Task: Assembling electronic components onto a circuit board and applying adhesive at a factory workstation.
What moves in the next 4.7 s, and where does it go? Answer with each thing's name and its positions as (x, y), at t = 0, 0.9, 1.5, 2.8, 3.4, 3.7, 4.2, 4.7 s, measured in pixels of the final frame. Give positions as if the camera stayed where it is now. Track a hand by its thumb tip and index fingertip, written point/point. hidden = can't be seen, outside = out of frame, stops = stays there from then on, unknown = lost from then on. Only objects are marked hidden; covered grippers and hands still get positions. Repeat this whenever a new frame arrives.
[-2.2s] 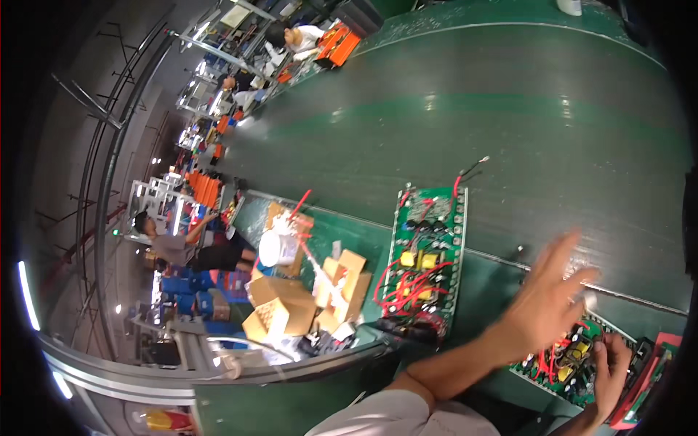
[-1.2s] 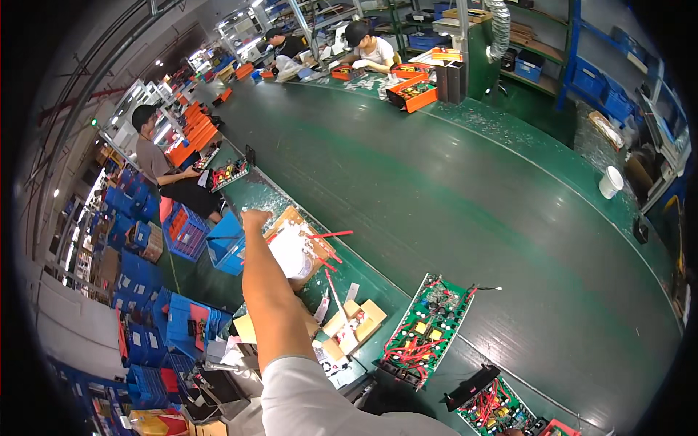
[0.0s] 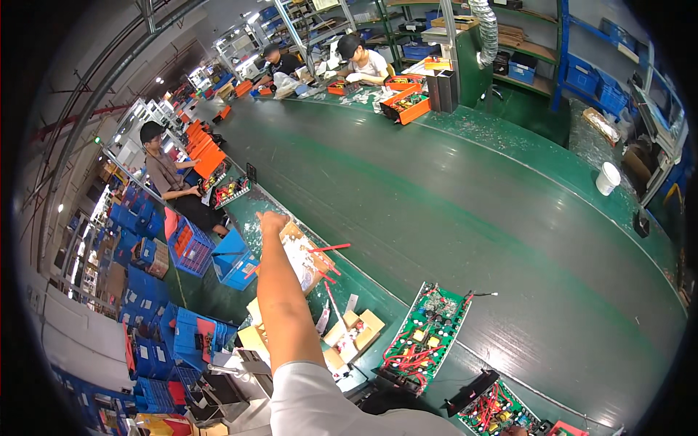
left hand: (286, 216)/(277, 222) (374, 205)/(362, 209) (505, 426)/(514, 420) (307, 216)/(297, 214) (296, 223)/(285, 226) (301, 225)/(294, 230) (337, 206)/(336, 201) (512, 396)/(525, 383)
right hand: (501, 432)/(504, 432) outside outside (507, 431)/(508, 428) (516, 425)/(519, 422) (516, 428)/(517, 425) stops

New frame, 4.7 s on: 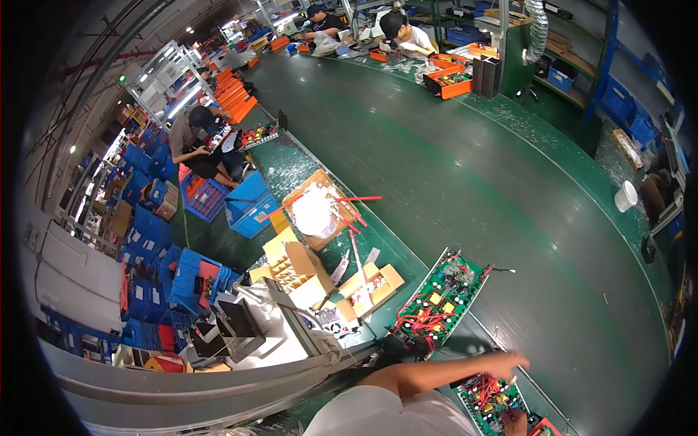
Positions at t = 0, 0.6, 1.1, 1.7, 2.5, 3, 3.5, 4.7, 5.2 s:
left hand: (511, 379)/(524, 368) (493, 391)/(499, 389) (461, 205)/(461, 199) (319, 153)/(310, 155) (500, 406)/(512, 405) (495, 403)/(497, 404) (504, 401)/(506, 403) (507, 400)/(506, 396) (507, 398)/(510, 397)
right hand: (505, 415)/(506, 413) (509, 395)/(509, 395) (513, 391)/(515, 390) (508, 398)/(507, 396) (507, 416)/(509, 412) (499, 414)/(496, 414) (503, 413)/(503, 411) (514, 408)/(516, 404) (509, 410)/(512, 410)

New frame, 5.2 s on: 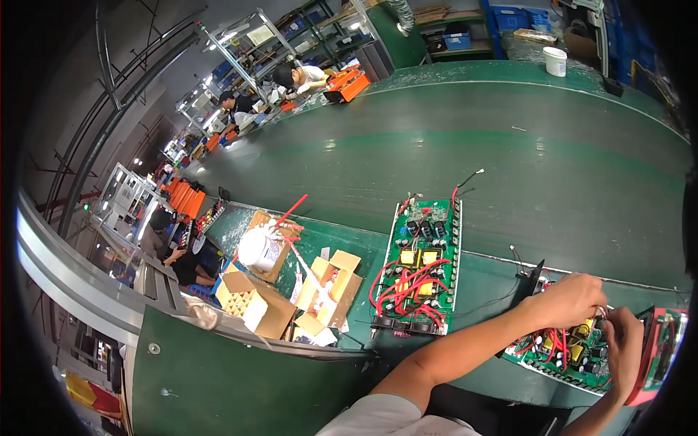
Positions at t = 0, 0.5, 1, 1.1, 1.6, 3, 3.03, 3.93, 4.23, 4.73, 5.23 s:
left hand: (592, 315)/(595, 311) (590, 316)/(586, 312) (592, 340)/(591, 333) (597, 343)/(596, 336) (587, 363)/(596, 348) (605, 359)/(600, 357) (608, 357)/(602, 355) (593, 323)/(605, 317) (573, 328)/(581, 319) (564, 312)/(570, 303) (595, 331)/(607, 325)
right hand: (606, 330)/(610, 326) (602, 335)/(606, 321) (610, 340)/(622, 317) (611, 340)/(623, 316) (603, 337)/(609, 326) (616, 350)/(621, 331) (617, 349)/(623, 331) unknown

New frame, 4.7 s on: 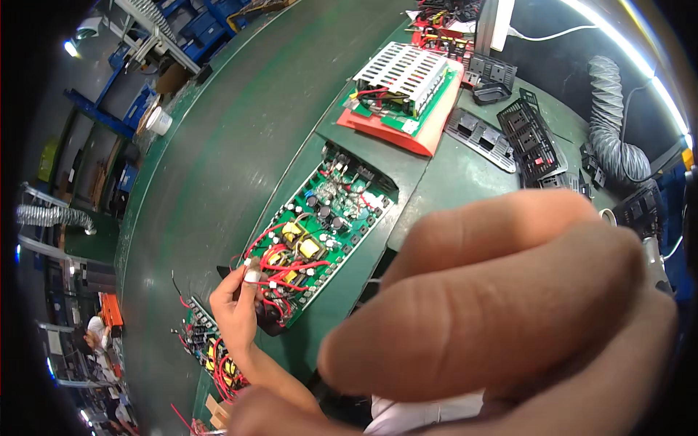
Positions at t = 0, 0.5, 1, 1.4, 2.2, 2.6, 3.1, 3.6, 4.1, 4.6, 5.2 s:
thin red-black wire with white connector: hidden (269, 254) (264, 241) (288, 196) (295, 196) (295, 229) (297, 242) (298, 243) (306, 241) (304, 242) (315, 227)
thin red-black wire with white connector: hidden hidden hidden (245, 225) (271, 236) (289, 228) hidden hidden hidden hidden hidden
left hand: (252, 277)/(253, 263) (270, 252)/(273, 233) (268, 248)/(271, 231) (242, 239)/(239, 215) (294, 227)/(283, 212) (310, 228)/(305, 213) (302, 253)/(300, 243) (302, 254)/(294, 241) (312, 256)/(298, 235) (311, 256)/(295, 235) (314, 246)/(308, 238)
right hand: (392, 352)/(373, 350) (292, 247)/(282, 219) (295, 236)/(294, 228) (321, 180)/(312, 177) (318, 202)/(321, 190) (319, 197)/(319, 191) (311, 247)/(309, 241) (313, 247)/(311, 242) (314, 242)/(316, 246) (313, 243)/(316, 247) (335, 210)/(332, 203)

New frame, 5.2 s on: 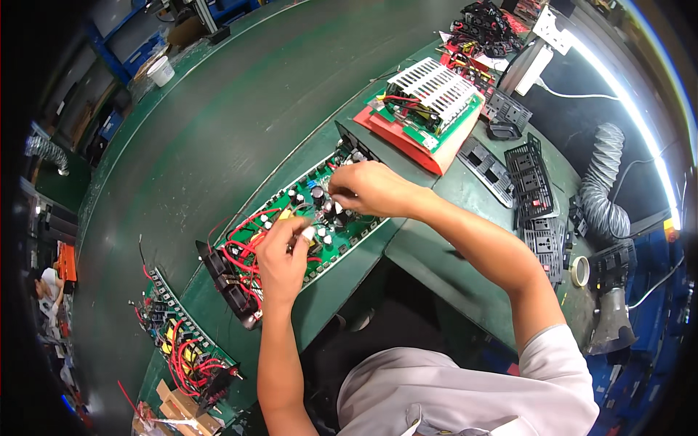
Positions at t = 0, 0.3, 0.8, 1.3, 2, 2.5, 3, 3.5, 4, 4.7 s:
thin red-black wire with white connector: hidden hidden hidden hidden hidden hidden (321, 230) (316, 240) (319, 235) (332, 217)
left hand: (308, 236)/(304, 226) (305, 239)/(306, 227) (303, 241)/(303, 230) (304, 242)/(303, 229) (304, 242)/(303, 229) (303, 240)/(303, 229) (311, 245)/(312, 236) (318, 257)/(303, 238) (320, 248)/(313, 228) (330, 242)/(328, 221)
right hand: (338, 202)/(335, 194) (346, 213)/(347, 208) (349, 214)/(351, 209) (349, 211)/(351, 208) (346, 212)/(351, 208) (345, 216)/(351, 212) (342, 224)/(333, 214) (322, 233)/(320, 236) (332, 237)/(334, 236) (354, 214)/(353, 209)

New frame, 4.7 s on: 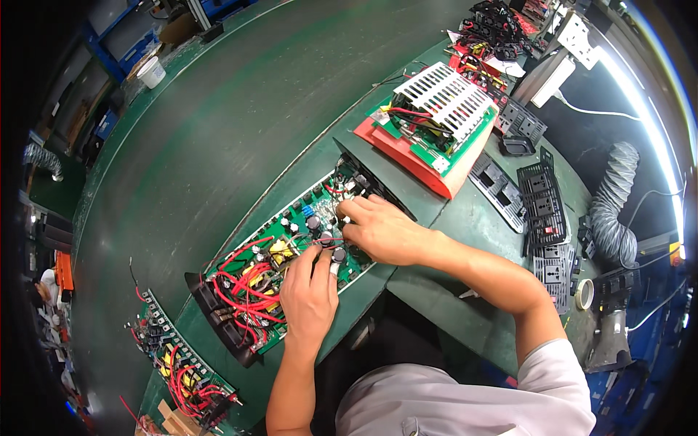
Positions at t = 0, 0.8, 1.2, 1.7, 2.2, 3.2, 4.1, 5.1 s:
white adhesive tube: (471, 293) (471, 293) (471, 293) (471, 293) (471, 293) (381, 265) (380, 236) (379, 237)
left hand: (329, 274)/(327, 252) (329, 274)/(327, 255) (327, 274)/(326, 255) (326, 274)/(325, 256) (325, 269)/(322, 252) (347, 278)/(337, 255) (325, 273)/(322, 253) (313, 274)/(313, 261)
right hand: (355, 243)/(354, 237) (353, 248)/(359, 242) (350, 246)/(357, 241) (349, 243)/(349, 239) (452, 284)/(443, 243) (386, 265)/(371, 254) (384, 229)/(376, 227) (378, 235)/(376, 230)

